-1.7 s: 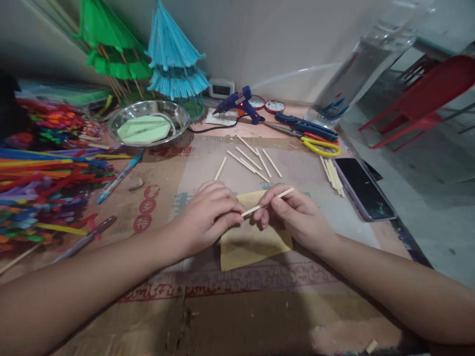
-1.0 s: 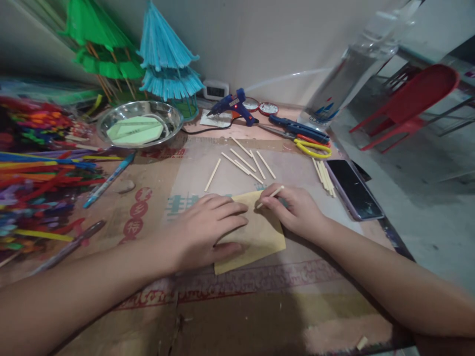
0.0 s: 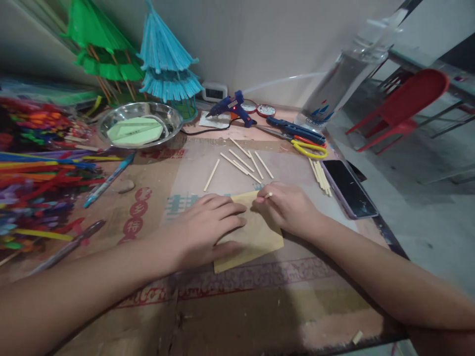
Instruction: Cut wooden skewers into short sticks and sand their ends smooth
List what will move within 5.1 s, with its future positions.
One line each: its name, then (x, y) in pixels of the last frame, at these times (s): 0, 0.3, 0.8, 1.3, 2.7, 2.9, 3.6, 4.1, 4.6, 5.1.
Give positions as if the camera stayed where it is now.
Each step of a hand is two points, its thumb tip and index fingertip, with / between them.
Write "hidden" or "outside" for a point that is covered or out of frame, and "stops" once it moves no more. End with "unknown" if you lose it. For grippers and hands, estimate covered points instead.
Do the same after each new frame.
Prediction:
short wooden stick: (265, 198) (263, 208) (262, 206) (263, 203) (266, 197) (260, 196) (258, 200) (261, 202) (231, 215) (225, 214)
left hand: (240, 245)/(246, 226) (240, 247)/(246, 224) (240, 247)/(246, 225) (240, 246)/(246, 224) (240, 217)/(241, 213) (239, 215)/(238, 215) (241, 220)/(239, 218) (245, 217)/(254, 209) (230, 194)/(228, 196) (227, 190)/(229, 202)
right hand: (256, 209)/(257, 215) (254, 214)/(254, 220) (252, 213)/(254, 219) (253, 213)/(254, 220) (258, 201)/(257, 201) (255, 200)/(250, 200) (250, 202)/(250, 208) (259, 206)/(252, 207) (253, 212)/(243, 213) (249, 220)/(241, 223)

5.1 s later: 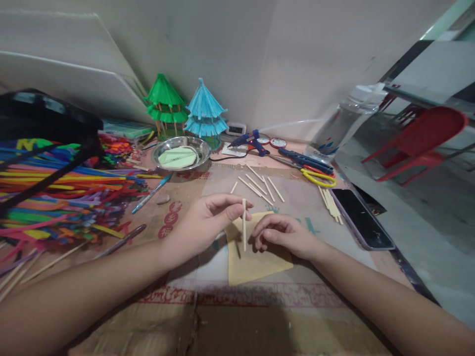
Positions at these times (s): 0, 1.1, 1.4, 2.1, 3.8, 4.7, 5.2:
short wooden stick: (244, 224) (274, 222) (274, 219) (289, 230) (262, 170) (267, 172) (264, 162)
scissors with yellow and red handles: (307, 173) (307, 173) (307, 173) (307, 173) (307, 173) (302, 174) (370, 169)
left hand: (247, 206)/(247, 216) (252, 257)/(253, 240) (252, 259)/(252, 240) (257, 253)/(258, 238) (262, 178)/(264, 187) (265, 180)/(265, 183) (257, 170)/(264, 175)
right hand: (262, 234)/(254, 237) (266, 225)/(265, 233) (265, 226)/(265, 233) (277, 228)/(266, 224) (321, 180)/(314, 176) (306, 180)/(304, 167) (342, 182)/(321, 169)

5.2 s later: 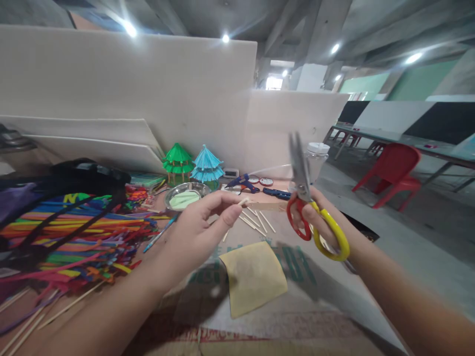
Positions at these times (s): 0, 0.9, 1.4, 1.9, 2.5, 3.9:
short wooden stick: (242, 202) (242, 209) (242, 210) (242, 208) (231, 208) (229, 226)
scissors with yellow and red handles: (308, 201) (275, 236) (277, 239) (277, 237) (279, 235) (286, 217)
left hand: (238, 206)/(244, 209) (239, 215)/(241, 214) (239, 216)/(241, 216) (238, 215)/(241, 215) (237, 215)/(237, 224) (227, 225)/(222, 228)
right hand: (297, 210)/(288, 202) (261, 257)/(254, 232) (276, 262)/(256, 233) (269, 259)/(263, 239) (261, 259)/(262, 231) (271, 227)/(272, 211)

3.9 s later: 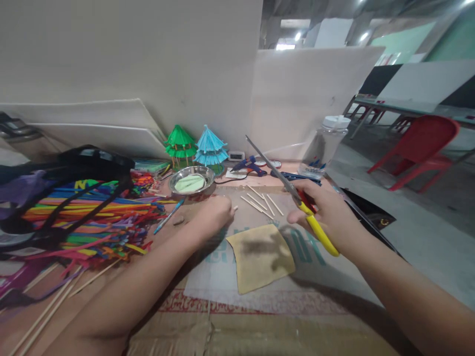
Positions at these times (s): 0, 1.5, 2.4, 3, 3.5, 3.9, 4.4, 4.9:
short wooden stick: (235, 209) hidden (248, 191) (248, 192) (248, 192) (248, 192) (219, 205) (219, 206)
scissors with yellow and red handles: (297, 199) (285, 210) (297, 203) (293, 204) (293, 204) (296, 202) (289, 206) (289, 209)
left hand: (233, 208)/(228, 211) (239, 201)/(256, 204) (248, 197)/(254, 206) (248, 206)/(252, 216) (251, 207)/(254, 219) (246, 194)/(250, 208) (243, 201)/(250, 209) (238, 202)/(248, 212)
right hand: (280, 210)/(281, 193) (275, 247)/(273, 201) (281, 240)/(277, 192) (276, 222)/(283, 192) (278, 220)/(285, 193) (279, 237)/(275, 188) (278, 249)/(269, 192) (276, 241)/(277, 207)

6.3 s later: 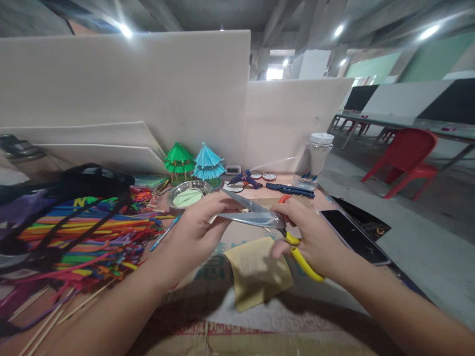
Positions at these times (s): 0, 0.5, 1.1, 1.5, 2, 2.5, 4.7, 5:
scissors with yellow and red handles: (277, 222) (277, 222) (277, 223) (277, 224) (279, 223) (279, 220) (291, 205) (292, 203)
left hand: (229, 215)/(248, 215) (227, 215)/(250, 218) (226, 216)/(248, 220) (226, 217)/(250, 217) (227, 218)/(241, 226) (228, 216)/(250, 213) unknown
right hand: (264, 250)/(268, 215) (269, 257)/(269, 217) (266, 255)/(268, 219) (270, 262)/(270, 218) (270, 257)/(274, 221) (274, 260)/(270, 211) (273, 219)/(281, 197) (276, 220)/(281, 197)

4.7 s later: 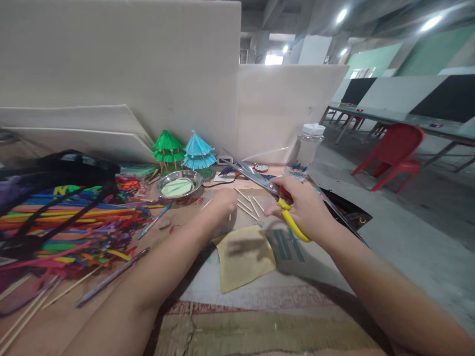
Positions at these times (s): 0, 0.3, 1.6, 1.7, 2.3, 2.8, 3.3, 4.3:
short wooden stick: hidden hidden hidden hidden (218, 198) (198, 204) (198, 207) (205, 197)
scissors with yellow and red handles: (276, 194) (277, 192) (260, 209) (260, 209) (267, 204) (261, 209) (261, 211) (261, 207)
right hand: (258, 207)/(267, 186) (260, 208)/(268, 186) (251, 240)/(254, 205) (250, 238)/(253, 206) (251, 239)/(252, 195) (251, 242)/(254, 203) (250, 244)/(254, 208) (246, 240)/(248, 198)

